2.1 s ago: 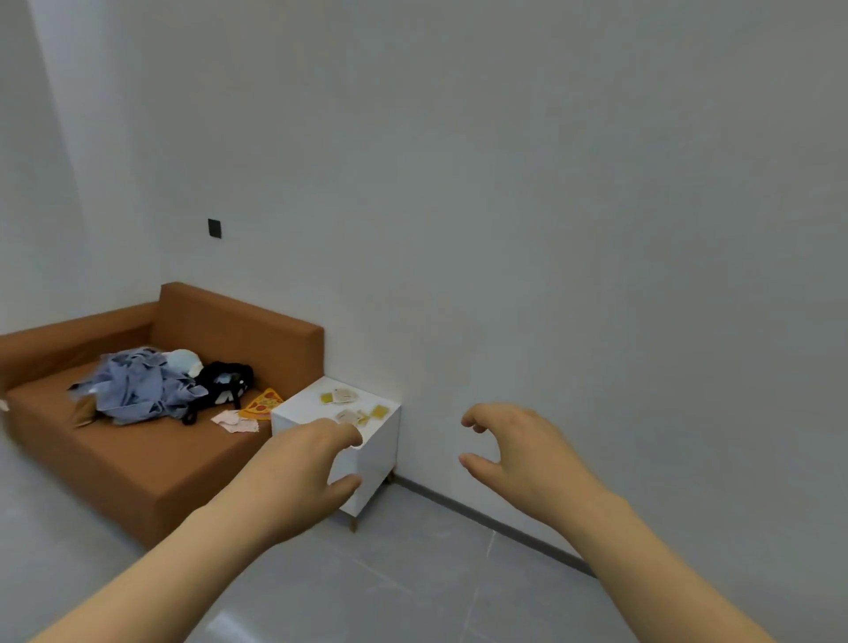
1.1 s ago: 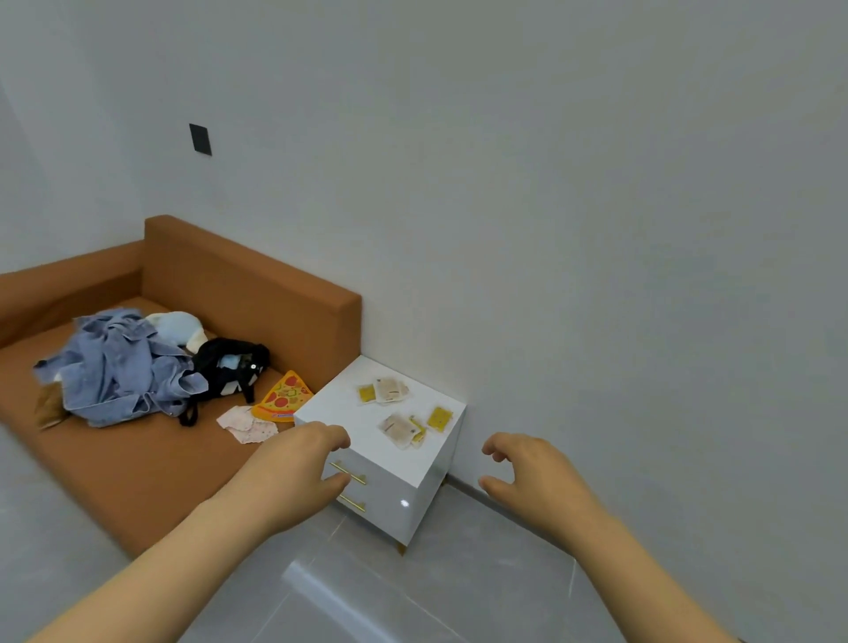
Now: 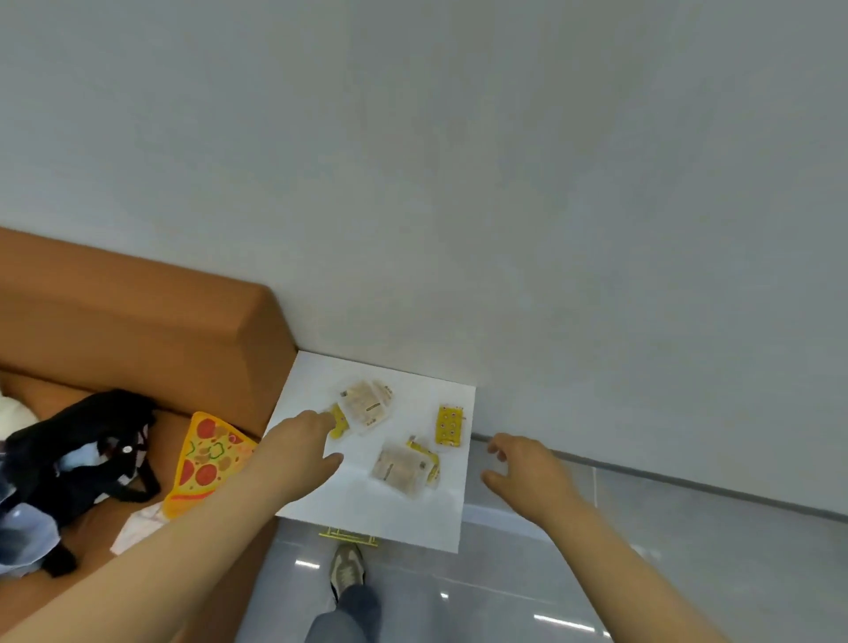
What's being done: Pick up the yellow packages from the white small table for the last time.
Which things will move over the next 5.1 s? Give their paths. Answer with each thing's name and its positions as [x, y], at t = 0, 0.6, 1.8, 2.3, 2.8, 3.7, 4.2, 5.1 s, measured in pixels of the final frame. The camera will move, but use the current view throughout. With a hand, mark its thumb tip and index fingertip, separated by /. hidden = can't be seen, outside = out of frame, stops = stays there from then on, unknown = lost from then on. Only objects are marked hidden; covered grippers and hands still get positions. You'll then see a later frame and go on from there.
bunch of mostly beige packets: [362, 404] [362, 402] [364, 411] [359, 410] [379, 372] hidden hidden hidden
bunch of packets with yellow patterned front: [419, 456] [419, 456] [404, 465] [408, 461] [461, 408] hidden hidden hidden
left hand: [345, 445]/[335, 415] [362, 411]/[336, 399] [371, 407]/[347, 389] [368, 403]/[362, 393] [386, 364]/[386, 355] unknown
right hand: [483, 469]/[486, 445] [440, 425]/[458, 416] [408, 466]/[423, 437] [414, 465]/[416, 454] [460, 419]/[465, 407] unknown

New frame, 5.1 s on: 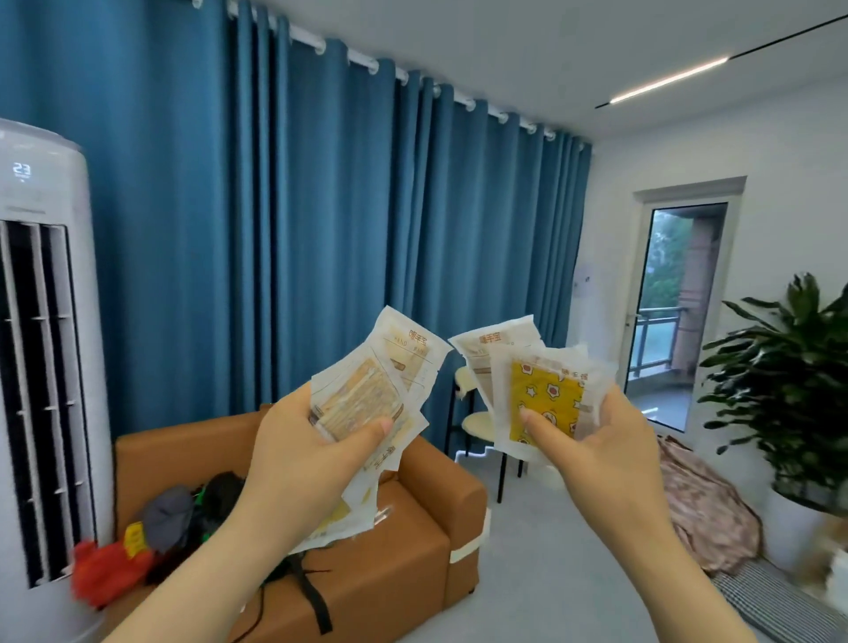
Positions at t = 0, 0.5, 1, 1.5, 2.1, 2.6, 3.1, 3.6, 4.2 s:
bunch of mostly beige packets: [371, 408] [488, 347] [510, 322] [563, 329] [648, 330] [685, 320] [758, 330] outside outside
bunch of packets with yellow patterned front: [537, 392] [582, 340] [578, 325] [617, 331] [706, 334] [731, 324] [803, 332] outside outside
left hand: [393, 422]/[383, 380] [498, 355]/[495, 331] [518, 330]/[516, 313] [570, 336]/[567, 322] [655, 336]/[651, 324] [690, 326]/[686, 315] [764, 337]/[761, 325] outside outside
right hand: [519, 414]/[545, 380] [570, 352]/[585, 335] [571, 333]/[580, 319] [612, 338]/[617, 325] [699, 339]/[707, 328] [726, 331]/[728, 321] [797, 339]/[803, 328] outside outside

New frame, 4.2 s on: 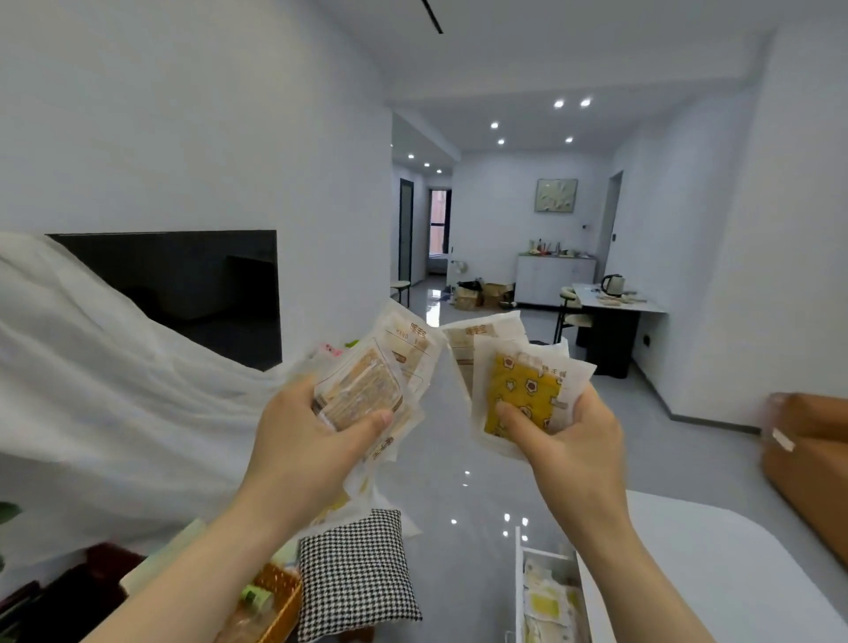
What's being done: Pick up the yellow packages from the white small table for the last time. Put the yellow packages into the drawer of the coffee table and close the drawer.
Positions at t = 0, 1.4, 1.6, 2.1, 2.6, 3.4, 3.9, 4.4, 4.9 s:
bunch of mostly beige packets: [374, 392] [540, 317] [561, 324] [621, 342] [653, 362] [606, 472] [581, 554] [560, 571] [552, 583]
bunch of packets with yellow patterned front: [518, 387] [600, 334] [620, 347] [681, 368] [684, 389] [614, 495] [591, 584] [554, 594] [542, 589]
left hand: [396, 413]/[385, 377] [544, 329]/[543, 306] [564, 334]/[567, 314] [622, 347]/[634, 330] [654, 370]/[666, 354] [601, 476]/[612, 470] [578, 558]/[587, 555] [554, 573]/[567, 572] [548, 585]/[558, 586]
right hand: [497, 409]/[519, 375] [591, 342]/[607, 328] [609, 352]/[635, 340] [669, 371]/[698, 364] [680, 396]/[698, 391] [609, 503]/[619, 499] [587, 589]/[595, 587] [554, 602]/[558, 596] [543, 597]/[544, 591]

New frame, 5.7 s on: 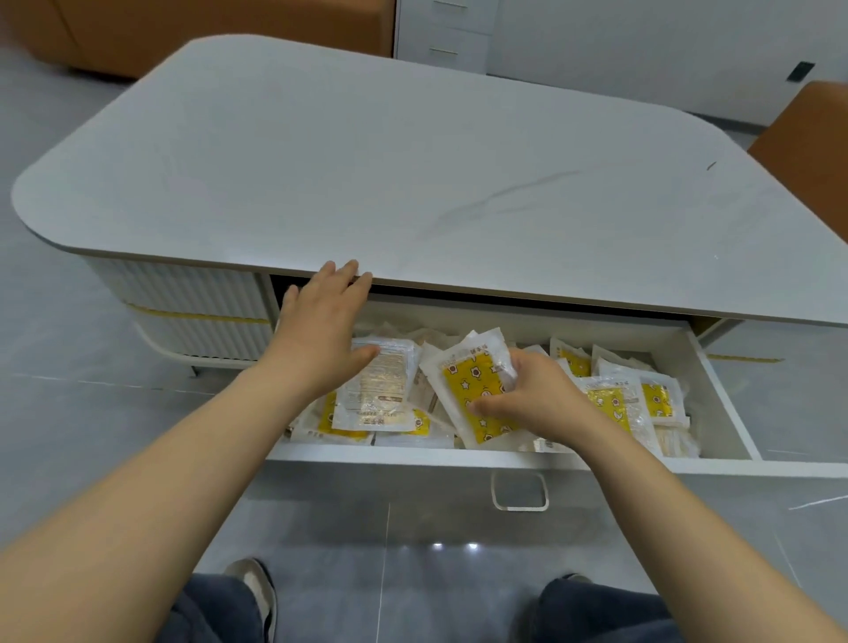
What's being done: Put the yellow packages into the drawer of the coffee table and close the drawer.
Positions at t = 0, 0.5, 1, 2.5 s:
white coffee table drawer: [507, 412] [507, 412] [509, 403] [478, 335]
right hand: [467, 403]/[472, 383] [471, 405]/[506, 325] [477, 467]/[493, 349] [472, 302]/[499, 286]

